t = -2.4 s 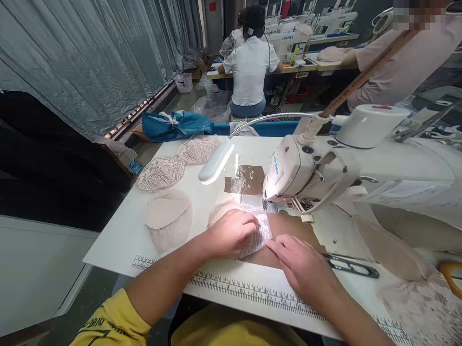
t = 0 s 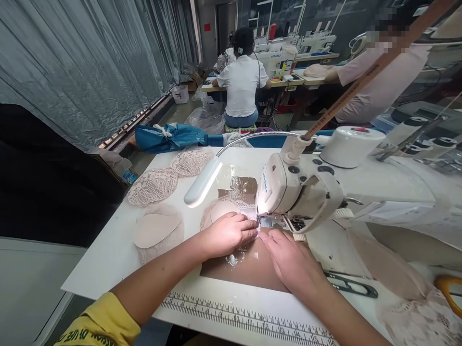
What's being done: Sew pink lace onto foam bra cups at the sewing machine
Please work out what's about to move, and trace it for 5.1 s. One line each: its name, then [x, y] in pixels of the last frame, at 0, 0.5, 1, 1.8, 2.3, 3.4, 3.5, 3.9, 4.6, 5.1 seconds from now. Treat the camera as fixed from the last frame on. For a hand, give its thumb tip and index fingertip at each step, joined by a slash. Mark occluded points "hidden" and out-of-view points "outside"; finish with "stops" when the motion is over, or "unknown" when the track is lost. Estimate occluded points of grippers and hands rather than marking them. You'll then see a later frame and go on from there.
foam bra cup with pink lace: [229, 221] [229, 212] [229, 214] [239, 253] [235, 243] [235, 239] stops
left hand: [248, 236]/[259, 233] [247, 226]/[258, 221] [243, 226]/[252, 219] [247, 247]/[252, 240] [243, 242]/[255, 230] [232, 216]/[229, 218] [230, 215]/[226, 216] [222, 215]/[219, 222] [240, 237]/[241, 230] [240, 233]/[242, 228]
right hand: [279, 246]/[261, 234] [278, 240]/[260, 227] [274, 237]/[260, 227] [275, 241]/[261, 233] [275, 242]/[261, 233] [263, 256]/[253, 250] [264, 255]/[254, 247] [261, 259]/[253, 253] [270, 248]/[260, 244] [274, 246]/[260, 239]

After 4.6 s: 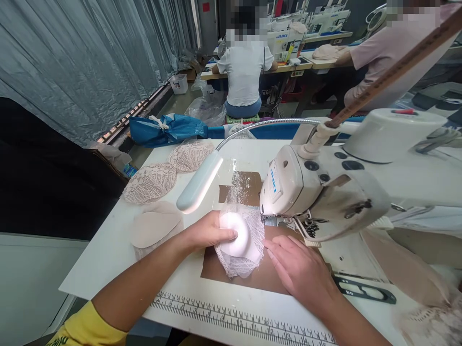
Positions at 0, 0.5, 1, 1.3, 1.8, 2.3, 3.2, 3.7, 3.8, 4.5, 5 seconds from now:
foam bra cup with pink lace: [239, 239] [240, 238] [241, 226] [241, 225] [239, 220] [238, 219] [234, 212] stops
left hand: [243, 238]/[244, 230] [243, 235]/[245, 228] [241, 224]/[239, 217] [239, 222]/[238, 212] [236, 217]/[237, 206] [231, 223]/[233, 214] [247, 230]/[249, 230] [257, 243]/[262, 234] [257, 243]/[262, 234] [251, 244]/[254, 240] [253, 245]/[252, 241]
right hand: [276, 249]/[264, 244] [280, 247]/[265, 239] [281, 238]/[266, 227] [281, 240]/[264, 228] [280, 241]/[264, 230] [281, 240]/[263, 229] [277, 245]/[260, 235] [281, 247]/[263, 240] [281, 246]/[263, 238] [279, 245]/[263, 236] [277, 250]/[258, 239]

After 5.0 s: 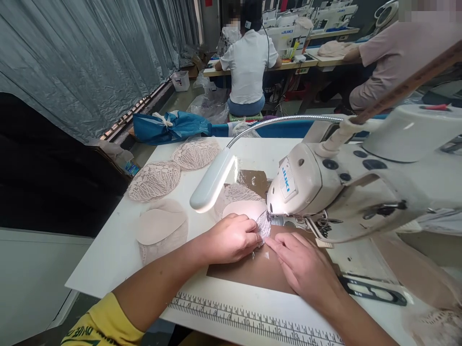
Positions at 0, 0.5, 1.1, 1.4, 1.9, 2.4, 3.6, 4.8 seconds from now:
foam bra cup with pink lace: [243, 214] [242, 215] [239, 210] [241, 211] [239, 212] [240, 212] [235, 197] [219, 195]
foam bra cup with pink lace: [162, 229] [162, 229] [162, 229] [162, 229] [162, 229] [162, 229] [162, 229] [233, 322]
left hand: [261, 244]/[259, 240] [265, 240]/[265, 233] [265, 234]/[267, 224] [263, 241]/[265, 233] [266, 237]/[257, 239] [261, 243]/[267, 238] [256, 222]/[258, 207] [218, 283]/[222, 250]
right hand: [285, 250]/[265, 239] [285, 252]/[266, 246] [287, 243]/[269, 234] [288, 240]/[271, 229] [275, 235]/[269, 230] [285, 244]/[270, 240] [284, 238]/[270, 228] [284, 242]/[273, 232]

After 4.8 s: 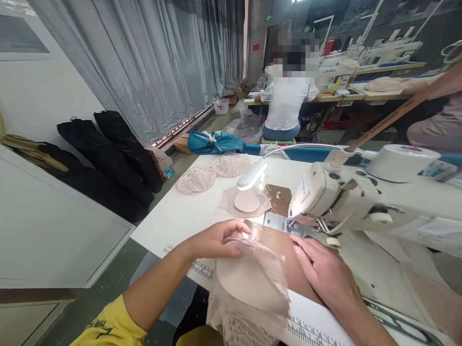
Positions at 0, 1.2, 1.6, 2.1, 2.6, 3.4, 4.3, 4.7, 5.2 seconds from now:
foam bra cup with pink lace: [249, 284] [271, 263] [270, 256] [261, 240] [260, 241] [257, 234] [261, 233] [262, 231] [264, 227]
left hand: [241, 252]/[246, 234] [285, 249]/[288, 235] [288, 248]/[292, 233] [275, 234]/[286, 231] [283, 245]/[285, 241] [282, 237]/[286, 234] [283, 243]/[293, 235] [281, 239]/[291, 234] [280, 236]/[290, 231]

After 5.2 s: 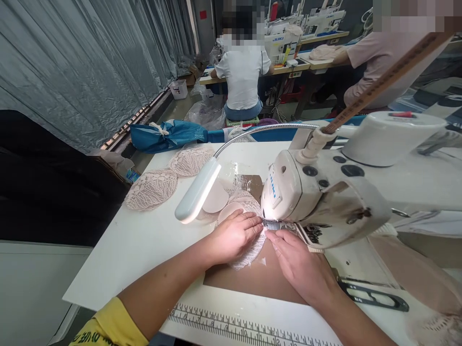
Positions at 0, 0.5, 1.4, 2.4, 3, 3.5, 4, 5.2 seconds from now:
foam bra cup with pink lace: [239, 230] [238, 228] [240, 224] [239, 219] [240, 219] [240, 219] [240, 219] [238, 211]
left hand: [256, 239]/[265, 229] [258, 246]/[264, 229] [259, 247]/[266, 230] [254, 243]/[250, 244] [253, 252]/[260, 251] [249, 250]/[262, 250] [253, 250]/[261, 246] [257, 236]/[264, 229]
right hand: [281, 241]/[266, 232] [284, 245]/[264, 234] [287, 247]/[266, 232] [284, 254]/[267, 247] [282, 260]/[264, 257] [284, 260]/[265, 257] [285, 259]/[264, 253] [285, 246]/[265, 234]

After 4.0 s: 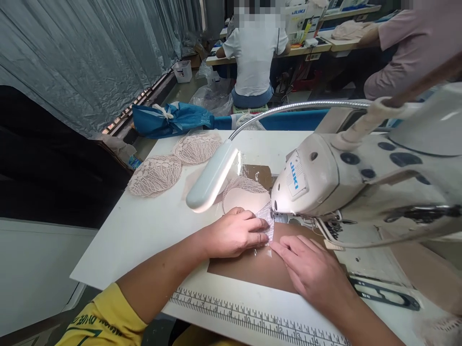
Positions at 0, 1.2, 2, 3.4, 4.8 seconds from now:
foam bra cup with pink lace: [247, 210] [245, 202] [241, 204] [242, 225] [244, 233]
left hand: [260, 242]/[268, 238] [265, 228]/[272, 221] [261, 226]/[261, 211] [252, 250]/[259, 250] [254, 250]/[252, 246]
right hand: [293, 252]/[270, 245] [293, 239]/[273, 226] [291, 236]/[274, 223] [292, 237]/[276, 228] [295, 288]/[279, 271]

